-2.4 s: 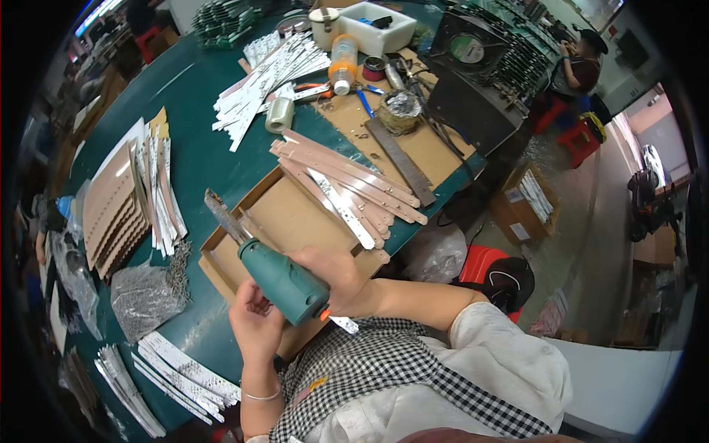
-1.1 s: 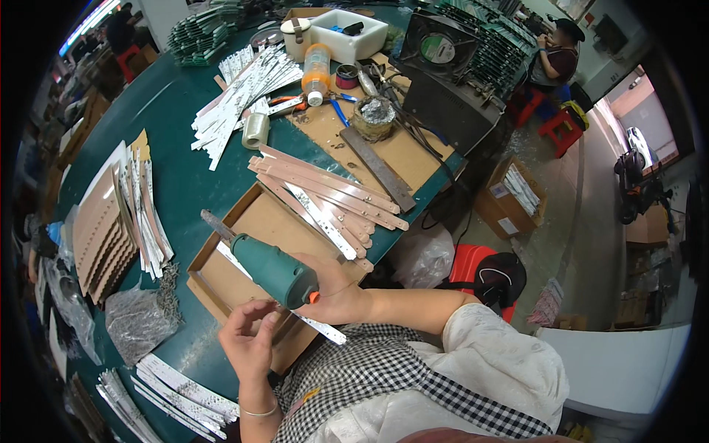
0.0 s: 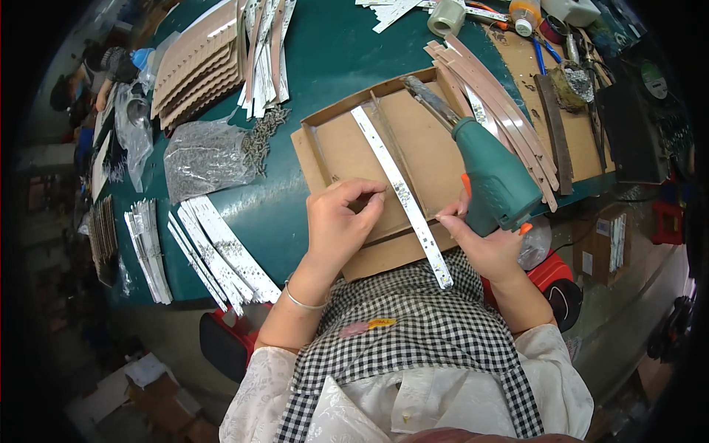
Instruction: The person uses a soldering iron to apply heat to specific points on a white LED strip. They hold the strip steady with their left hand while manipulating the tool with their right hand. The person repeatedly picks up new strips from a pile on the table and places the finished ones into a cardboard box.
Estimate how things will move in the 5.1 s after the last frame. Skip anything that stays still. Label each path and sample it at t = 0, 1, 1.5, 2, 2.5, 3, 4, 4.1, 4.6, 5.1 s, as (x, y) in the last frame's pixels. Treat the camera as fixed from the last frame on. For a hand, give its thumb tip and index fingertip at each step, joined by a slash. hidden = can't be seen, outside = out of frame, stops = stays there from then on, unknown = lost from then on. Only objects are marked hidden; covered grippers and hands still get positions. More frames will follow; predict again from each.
green soldering gun: (494, 172) (510, 193) (513, 221) (515, 217) (515, 212) (543, 204) (574, 190) (567, 185) (547, 157) (539, 125)
white LED strip: (403, 194) (403, 194) (403, 194) (403, 194) (403, 194) (403, 194) (403, 194) (403, 194) (366, 197) (229, 248)
left hand: (378, 194)/(380, 187) (382, 190)/(385, 182) (384, 189)/(386, 183) (386, 187)/(387, 181) (385, 188)/(388, 181) (385, 187)/(388, 180) (378, 211)/(385, 202) (396, 233)/(410, 222) (400, 281)/(414, 260) (255, 277)/(263, 264)
right hand: (443, 219)/(461, 185) (473, 244)/(485, 199) (490, 272)/(497, 227) (491, 272)/(496, 227) (492, 269)/(497, 229) (511, 268)/(524, 204) (528, 239)/(545, 191) (515, 227)/(540, 184) (524, 187)/(552, 158) (535, 156)/(554, 129)

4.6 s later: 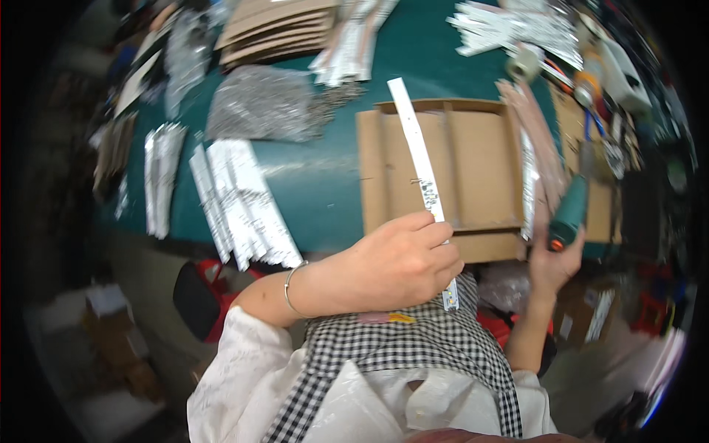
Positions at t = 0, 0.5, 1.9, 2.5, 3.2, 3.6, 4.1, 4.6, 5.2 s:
green soldering gun: (571, 210) (571, 182) (605, 214) (522, 205) (535, 231) (537, 222) (520, 189) (536, 207) (499, 216)
white LED strip: (428, 190) (259, 199) hidden hidden hidden hidden hidden hidden hidden
white LED strip: (527, 183) (527, 183) (529, 180) (432, 204) stops
left hand: (431, 277)/(450, 260) (274, 237)/(286, 228) (384, 162)/(383, 156) (387, 168)/(382, 165) (383, 178)/(380, 172) (422, 190)/(419, 185) (459, 249)/(475, 225) (453, 249)/(453, 240) (413, 192)/(415, 188)
right hand: (543, 231)/(574, 212) (559, 207)/(582, 189) (552, 241)/(580, 212) (472, 243)/(493, 218) (487, 258)/(504, 246) (486, 254)/(510, 225) (466, 237)/(485, 210) (460, 245)/(497, 196) (459, 247)/(469, 239)

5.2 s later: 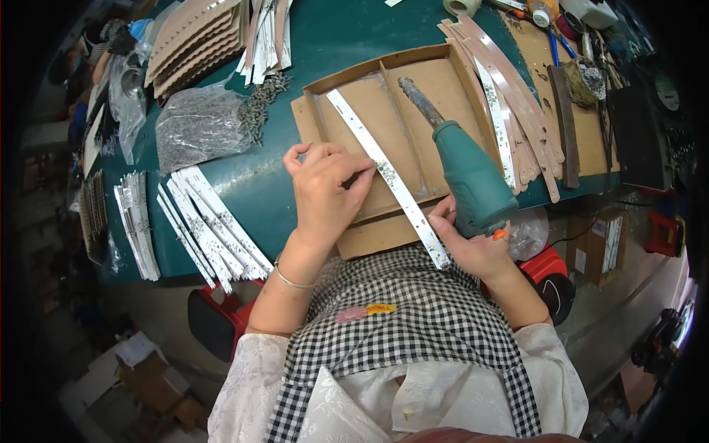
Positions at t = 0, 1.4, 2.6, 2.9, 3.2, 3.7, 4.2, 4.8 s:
green soldering gun: (472, 173) (518, 193) (508, 188) (508, 189) (546, 183) (594, 184) (548, 151) (600, 155)
white LED strip: (390, 176) (393, 175) (393, 175) (393, 175) (393, 175) (393, 175) (392, 171) (258, 233)
white LED strip: (497, 122) (497, 122) (497, 122) (497, 122) (497, 122) (497, 122) (497, 122) (509, 101)
left hand: (369, 169)/(368, 165) (375, 172)/(371, 169) (374, 170)/(373, 167) (375, 169)/(373, 168) (375, 169)/(373, 169) (370, 168)/(369, 166) (423, 240)/(439, 221) (300, 287)/(313, 263)
right hand: (435, 217)/(443, 207) (489, 248)/(500, 196) (487, 247)/(493, 202) (486, 249)/(492, 205) (514, 246)/(521, 188) (538, 229)/(563, 176) (516, 173)/(533, 166) (548, 187)/(569, 150)

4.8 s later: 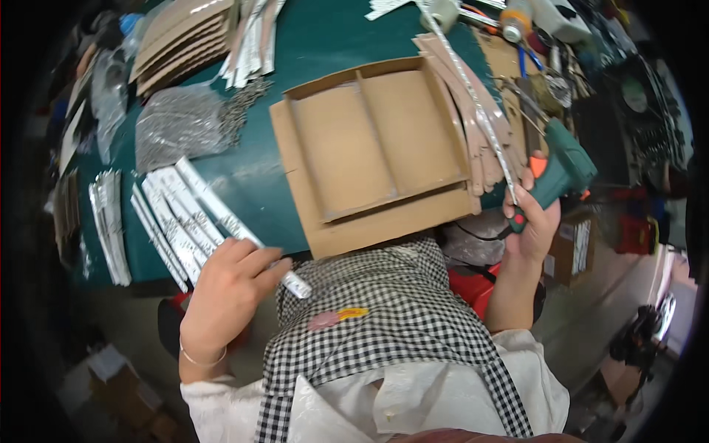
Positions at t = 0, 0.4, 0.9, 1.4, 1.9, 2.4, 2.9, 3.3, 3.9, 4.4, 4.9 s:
green soldering gun: (565, 157) (559, 172) (502, 198) (432, 213) (462, 191) (478, 156) (460, 158) (460, 151) (457, 166) (446, 167) (445, 165)
white LED strip: (235, 227) (211, 229) (225, 238) hidden hidden hidden hidden hidden hidden hidden hidden
white LED strip: (479, 109) (420, 141) (381, 176) (382, 173) (391, 181) (380, 177) stops
left hand: (275, 283)/(288, 259) (237, 269)/(247, 259) (235, 195)/(237, 186) (229, 151)/(227, 143) (232, 139)/(229, 135) (381, 218)/(386, 178) (393, 225)/(399, 192) (390, 223)/(386, 216) (352, 168)/(354, 164) stops
right hand: (515, 188)/(535, 155) (504, 223)/(525, 171) (442, 249)/(473, 199) (414, 250)/(436, 209) (437, 233)/(464, 196) (419, 212)/(439, 182) (397, 214)/(411, 193) (402, 205)/(419, 180) (415, 211)/(431, 185) (410, 216)/(419, 199) (407, 218)/(417, 191)

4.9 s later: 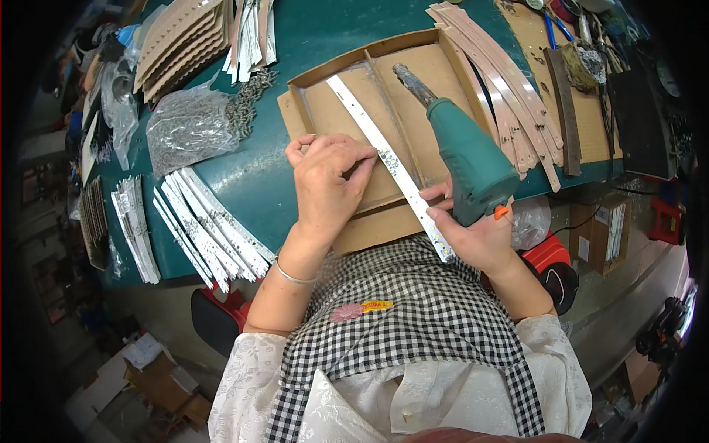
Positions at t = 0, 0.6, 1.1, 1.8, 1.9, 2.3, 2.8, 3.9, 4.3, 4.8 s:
green soldering gun: (470, 151) (466, 148) (526, 189) (514, 184) (514, 182) (518, 177) (557, 168) (570, 135) (558, 117) (596, 138)
white LED strip: (394, 165) (396, 166) (398, 164) (398, 164) (398, 164) (398, 164) (398, 164) (377, 152) (210, 235) (213, 231)
left hand: (368, 158)/(371, 153) (372, 159)/(377, 153) (372, 159)/(372, 159) (372, 160)/(373, 159) (373, 160)/(373, 159) (371, 160)/(373, 159) (373, 160)/(373, 159) (415, 247)/(418, 232) (266, 278)/(271, 261) (231, 263)/(242, 252)
right hand: (431, 210)/(440, 181) (433, 209)/(441, 174) (498, 250)/(513, 187) (492, 245)/(500, 194) (493, 241)/(501, 190) (495, 238)/(501, 191) (530, 235)/(529, 179) (546, 158)/(577, 136) (552, 141)/(571, 117) (547, 175)/(568, 137)

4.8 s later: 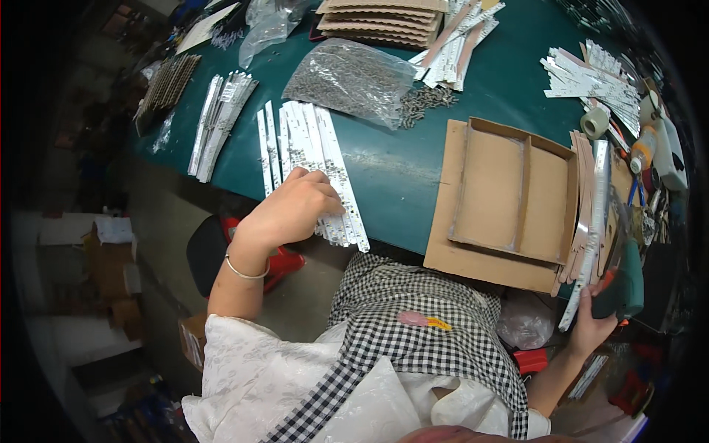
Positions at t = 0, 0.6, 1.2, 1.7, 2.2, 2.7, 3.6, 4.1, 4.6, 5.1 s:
green soldering gun: (627, 277) (555, 258) (579, 252) (583, 257) (587, 259) (592, 261) (537, 198) (567, 198) (580, 192) (578, 209)
white LED strip: (595, 233) (510, 234) (505, 222) (505, 222) (505, 222) (505, 222) (505, 222) (511, 220) stops
left hand: (319, 215)/(337, 212) (417, 116)/(418, 107) (408, 125)/(410, 117) (409, 125)/(414, 117) (475, 160)/(481, 153) (482, 194)/(485, 189) (497, 224)/(504, 217) (496, 221)/(503, 211) (514, 241)/(522, 221) (505, 228)/(509, 221)
right hand: (585, 288)/(610, 268) (511, 280)/(537, 254) (537, 264)/(559, 252) (538, 271)/(562, 257) (542, 272)/(564, 259) (545, 273)/(568, 260) (510, 231)/(532, 202) (521, 222)/(535, 212) (526, 230)/(551, 192) (518, 237)/(545, 210)

